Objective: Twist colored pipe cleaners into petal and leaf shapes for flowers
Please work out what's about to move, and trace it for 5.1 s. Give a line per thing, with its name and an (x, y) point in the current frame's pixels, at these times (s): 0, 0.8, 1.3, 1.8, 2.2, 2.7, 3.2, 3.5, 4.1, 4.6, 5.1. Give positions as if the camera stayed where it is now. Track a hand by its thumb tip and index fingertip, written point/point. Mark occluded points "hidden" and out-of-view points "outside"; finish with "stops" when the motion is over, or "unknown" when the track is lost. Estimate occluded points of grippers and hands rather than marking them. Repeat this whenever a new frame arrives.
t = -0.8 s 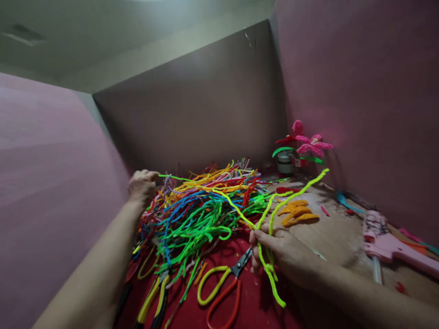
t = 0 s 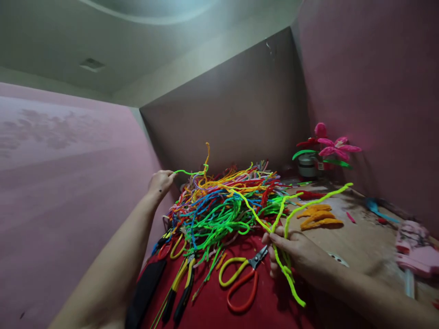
bunch of neon yellow pipe cleaners: (274, 234) (274, 230) (274, 227) (277, 224) (280, 223) (282, 227) (279, 229) stops
light green pipe cleaner: (188, 173) (197, 185) stops
neon yellow pipe cleaner: hidden hidden hidden (239, 154) (224, 118) (268, 200) hidden hidden hidden hidden hidden
left hand: (177, 174)/(176, 175) (240, 171)/(238, 168) (237, 167)/(234, 166) (237, 162)/(235, 162) (232, 125)/(230, 127) (278, 214)/(274, 217) (272, 165)/(270, 163) (272, 168)/(270, 168) (274, 157)/(275, 157) (281, 166)/(284, 165) (287, 167)/(295, 160)
right hand: (266, 233)/(265, 241) (264, 230)/(264, 240) (265, 229)/(265, 238) (267, 226)/(265, 235) (270, 223)/(267, 233) (274, 221)/(274, 226) (272, 227)/(272, 235) (270, 231)/(268, 237) (273, 230)/(269, 235) (270, 231)/(273, 237) unknown

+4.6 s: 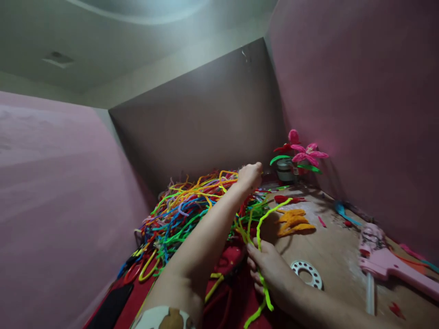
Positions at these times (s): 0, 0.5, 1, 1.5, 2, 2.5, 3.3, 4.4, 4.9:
bunch of neon yellow pipe cleaners: (252, 243) (252, 242) (251, 240) (253, 240) (253, 238) (254, 252) (239, 206) (224, 262) (224, 262)
neon yellow pipe cleaner: hidden hidden hidden hidden hidden hidden (313, 203) (200, 229) (200, 250)
neon yellow pipe cleaner: hidden hidden hidden hidden (238, 121) (246, 219) hidden hidden hidden
left hand: (258, 173)/(262, 172) (263, 174)/(271, 167) (252, 182)/(251, 180) (257, 183)/(254, 178) (244, 118)/(244, 123) (246, 216)/(243, 223) (226, 230)/(217, 239) (206, 221)/(209, 226) (181, 220)/(180, 223)

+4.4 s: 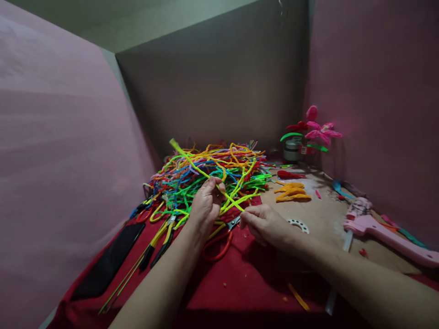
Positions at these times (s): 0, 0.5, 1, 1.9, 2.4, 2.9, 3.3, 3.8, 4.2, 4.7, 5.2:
neon yellow pipe cleaner: (211, 181) (210, 196) (196, 200) (215, 197) (209, 196) (201, 197) (221, 200) (242, 202) (247, 199) (244, 195) (240, 197)
left hand: (216, 176)/(218, 181) (193, 171)/(194, 172) (162, 166)/(163, 167) (204, 174)/(215, 177) (200, 173)/(217, 180) (170, 170)/(185, 175) (190, 178)/(200, 180) (225, 183)/(234, 187) (246, 195)/(249, 192) (249, 194)/(252, 190) (239, 190)/(242, 192)
right hand: (241, 211)/(244, 227) (239, 232)/(254, 240) (239, 230)/(255, 244) (238, 219)/(243, 230) (237, 222)/(239, 231) (245, 217)/(252, 225) (238, 211)/(231, 216) (257, 185)/(251, 184) (253, 190)/(248, 200) (248, 197)/(251, 213) (247, 201)/(238, 207)

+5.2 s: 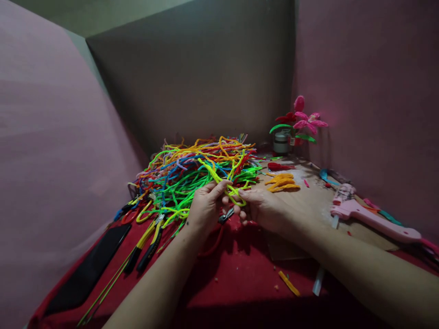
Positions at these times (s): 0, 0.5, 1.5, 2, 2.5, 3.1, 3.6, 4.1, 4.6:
neon yellow pipe cleaner: (229, 189) (222, 183) (219, 184) (221, 185) (223, 187) (231, 191) (232, 193) (229, 190) (234, 203)
left hand: (228, 182)/(231, 184) (231, 183)/(232, 184) (240, 192)/(239, 194) (238, 188)/(236, 203) (230, 183)/(225, 194) (237, 189)/(234, 199) (238, 190)/(233, 199) (239, 194)/(237, 198) (232, 203)/(237, 203)
right hand: (237, 193)/(228, 200) (236, 194)/(232, 196) (234, 199)/(240, 208) (238, 200)/(240, 210) (234, 200)/(240, 208) (235, 200)/(235, 206) (237, 203)/(232, 207) (239, 200)/(240, 204) (241, 207)/(243, 209)

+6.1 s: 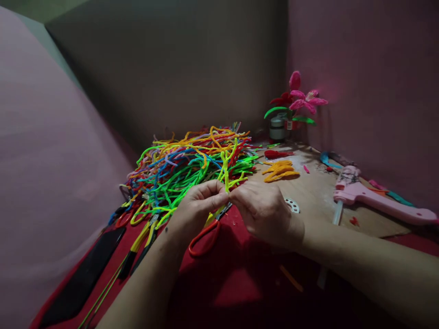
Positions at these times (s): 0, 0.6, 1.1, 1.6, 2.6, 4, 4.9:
neon yellow pipe cleaner: (227, 189) (229, 193) (223, 193) (219, 208) (226, 198) (228, 194) (230, 191)
left hand: (229, 195)/(225, 201) (226, 192)/(225, 201) (224, 194)/(214, 206) (227, 210)/(223, 217) (228, 194)/(226, 198) (228, 185)/(224, 198) (229, 188)/(228, 196)
right hand: (236, 201)/(232, 208) (233, 194)/(233, 201) (231, 192)/(237, 197) (228, 197)/(218, 196) (230, 200)/(236, 207) (229, 200)/(238, 212) (229, 198)/(239, 211)

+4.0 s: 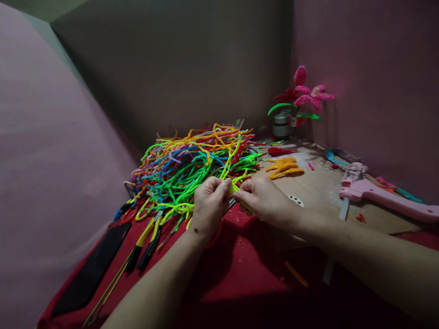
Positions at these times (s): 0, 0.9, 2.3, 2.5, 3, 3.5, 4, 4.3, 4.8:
neon yellow pipe cleaner: (233, 190) (234, 187) (246, 175) (246, 175) (245, 175) (240, 175) stops
left hand: (233, 181)/(228, 193) (233, 184)/(232, 191) (247, 207)/(258, 205) (248, 211)/(259, 209) (248, 209)/(259, 210) (246, 200)/(249, 202) (234, 191)/(236, 195) (237, 192)/(238, 195) (237, 193)/(236, 186)
right hand: (233, 195)/(242, 207) (233, 194)/(243, 207) (242, 180)/(244, 180) (242, 181)/(244, 182) (241, 181)/(245, 183) (240, 185)/(246, 190) (245, 187)/(250, 196) stops

